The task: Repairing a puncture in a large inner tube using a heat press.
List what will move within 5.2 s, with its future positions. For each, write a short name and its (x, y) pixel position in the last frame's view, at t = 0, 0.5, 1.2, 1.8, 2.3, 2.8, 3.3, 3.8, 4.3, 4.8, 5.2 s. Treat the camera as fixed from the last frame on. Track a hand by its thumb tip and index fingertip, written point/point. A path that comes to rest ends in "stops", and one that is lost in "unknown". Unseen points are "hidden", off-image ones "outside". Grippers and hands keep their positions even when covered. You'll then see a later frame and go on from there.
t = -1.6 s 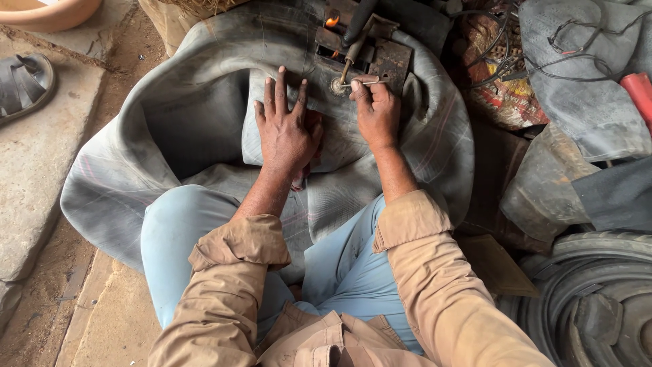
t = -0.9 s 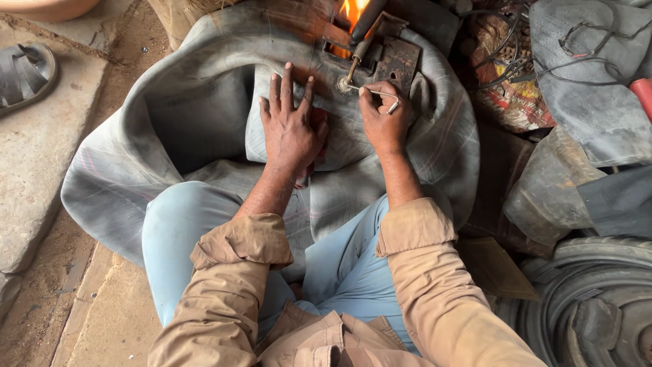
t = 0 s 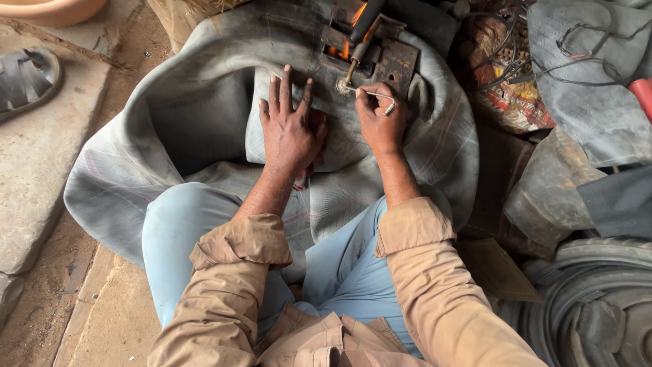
thin bent metal rod: (375, 95) (374, 95) (375, 92) (376, 89) (376, 88) (378, 87) (364, 101) (354, 114) (340, 115) (302, 94) (297, 91)
right hand: (357, 90)/(360, 92) (358, 90)/(361, 92) (359, 90)/(362, 90) (361, 87)/(363, 88) (360, 84)/(362, 87) (362, 83)/(364, 86) (351, 93)/(354, 93) (344, 98)/(348, 98) (336, 96)/(341, 100) (321, 82)/(324, 80) (311, 88)/(322, 69)

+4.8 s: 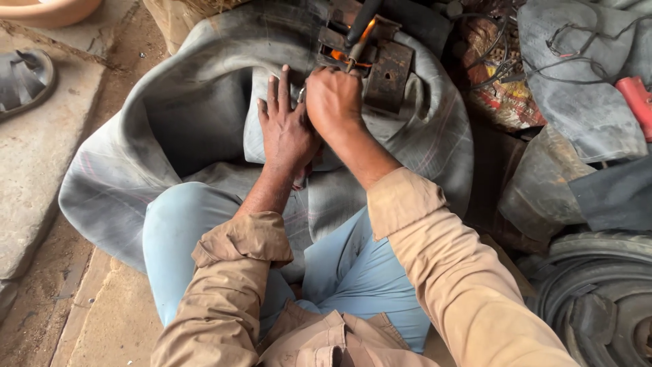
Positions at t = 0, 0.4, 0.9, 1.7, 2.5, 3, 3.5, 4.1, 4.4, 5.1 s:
thin bent metal rod: (302, 95) (296, 92) (290, 89) (295, 89) (373, 82) (373, 73) (373, 74) (370, 77) (370, 79) (424, 106)
red cloth rag: (304, 173) (304, 173) (304, 173) (304, 173) (304, 173) (304, 173) (304, 173) (304, 173) (304, 173) (341, 123)
left hand: (322, 117)/(311, 87) (322, 116)/(308, 90) (324, 117)/(308, 83) (325, 119)/(305, 79) (319, 122)/(306, 79) (317, 122)/(306, 78) (318, 120)/(305, 77) (319, 121)/(306, 78) (316, 120)/(304, 77) (333, 48)/(320, 47)
right hand: (320, 83)/(323, 81) (310, 89)/(321, 70) (308, 85)/(321, 67) (318, 86)/(323, 85) (359, 79)/(360, 85) (357, 73)/(358, 79) (357, 73)/(360, 79) (358, 74)/(359, 82) (359, 76)/(360, 80) (412, 97)/(408, 99)

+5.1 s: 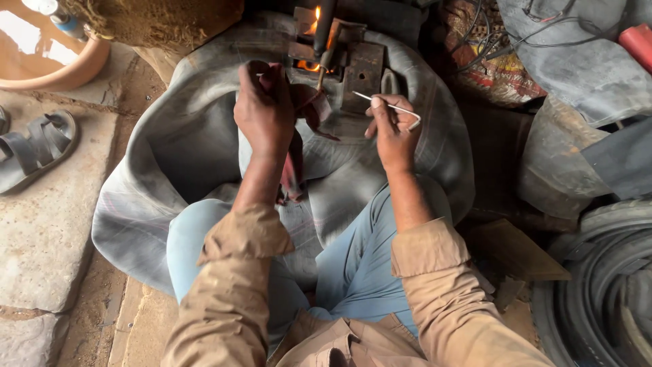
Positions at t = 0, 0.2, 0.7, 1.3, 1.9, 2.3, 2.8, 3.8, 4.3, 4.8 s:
red cloth rag: (295, 143) (303, 156) (303, 168) (312, 184) (345, 124) (316, 166) (287, 180) (292, 182) (289, 180) (304, 169)
left hand: (279, 69)/(267, 70) (317, 95)/(307, 96) (301, 87)/(293, 67) (330, 130)/(335, 123) (344, 108)/(340, 81) (351, 115)/(320, 92) (281, 119)/(267, 116) (306, 83)/(296, 80) (302, 122)/(304, 123) (332, 102)/(312, 82)
right hand: (376, 100)/(374, 102) (377, 100)/(374, 101) (377, 98)/(373, 100) (374, 103)/(371, 105) (388, 100)/(382, 102) (386, 100)/(378, 104) (389, 103)/(381, 105) (384, 100)/(375, 104) (392, 99)/(381, 100) (392, 100)/(383, 99)

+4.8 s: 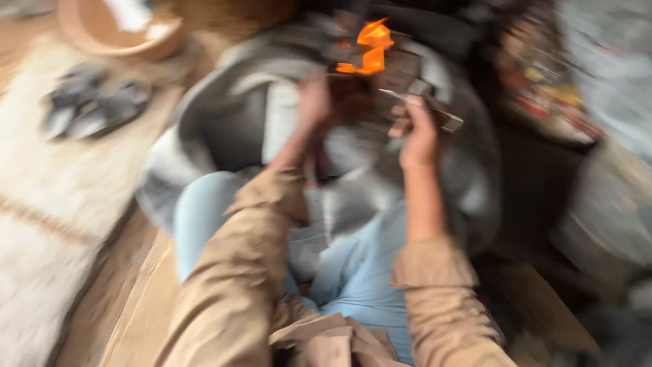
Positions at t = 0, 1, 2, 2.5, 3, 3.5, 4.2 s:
thin bent metal rod: (422, 104) (438, 105) (422, 108) (425, 109) (424, 111) (400, 117) (340, 120)
red cloth rag: (320, 155) (381, 94) (318, 170) (324, 171) (297, 160) (305, 194) (292, 182)
left hand: (359, 98)/(344, 76) (369, 121)/(369, 93) (340, 104)/(335, 97) (355, 109)/(357, 96) (301, 89)/(293, 76) (327, 162)/(313, 166) (316, 109)/(297, 124)
right hand: (415, 101)/(408, 100) (435, 100)/(428, 100) (423, 101)/(414, 100) (422, 102)/(417, 102) (424, 101)/(418, 104) (389, 111)/(388, 109) (330, 117)/(333, 109)

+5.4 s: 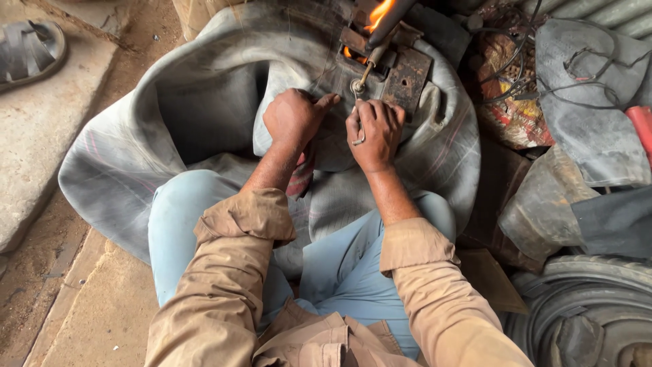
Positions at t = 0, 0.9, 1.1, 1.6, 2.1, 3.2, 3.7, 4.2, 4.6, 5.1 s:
thin bent metal rod: (360, 120) (358, 120) (360, 121) (361, 121) (364, 120) (372, 112) (375, 110) (375, 107) (375, 108) (388, 98)
right hand: (356, 104)/(357, 102) (355, 105)/(357, 100) (356, 104)/(357, 99) (356, 105)/(358, 104) (358, 105)/(359, 104) (361, 105)/(364, 104) (363, 105)/(366, 103) (365, 102)/(368, 100) (366, 103)/(368, 101) (373, 91)/(375, 94)

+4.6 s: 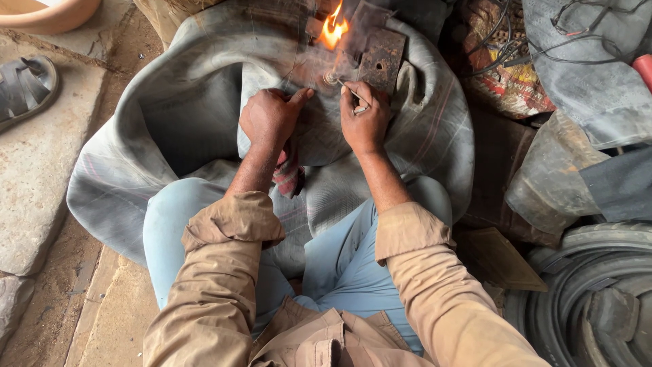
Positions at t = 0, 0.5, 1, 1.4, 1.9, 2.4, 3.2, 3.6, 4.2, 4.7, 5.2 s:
thin bent metal rod: (354, 94) (365, 81) (362, 80) (363, 80) (358, 84) (356, 88) (366, 106) (340, 94) (299, 89) (405, 95) (436, 107)
red cloth rag: (288, 173) (288, 174) (284, 173) (285, 173) (286, 173) (287, 172) (223, 177) stops
left hand: (312, 92)/(288, 109) (312, 91)/(288, 106) (313, 91)/(287, 109) (314, 91)/(290, 106) (314, 91)/(289, 106) (314, 90)/(288, 106) (158, 245)/(137, 238) (193, 320)/(186, 309) (147, 320)/(142, 308) outside outside
right hand: (344, 90)/(346, 88) (349, 77)/(351, 79) (350, 77)/(351, 76) (352, 77)/(350, 81) (345, 81)/(344, 85) (341, 84)/(342, 82) (357, 105)/(357, 110) (335, 85)/(334, 90) (288, 106)/(285, 107) (397, 100)/(389, 98) (434, 104)/(422, 103)

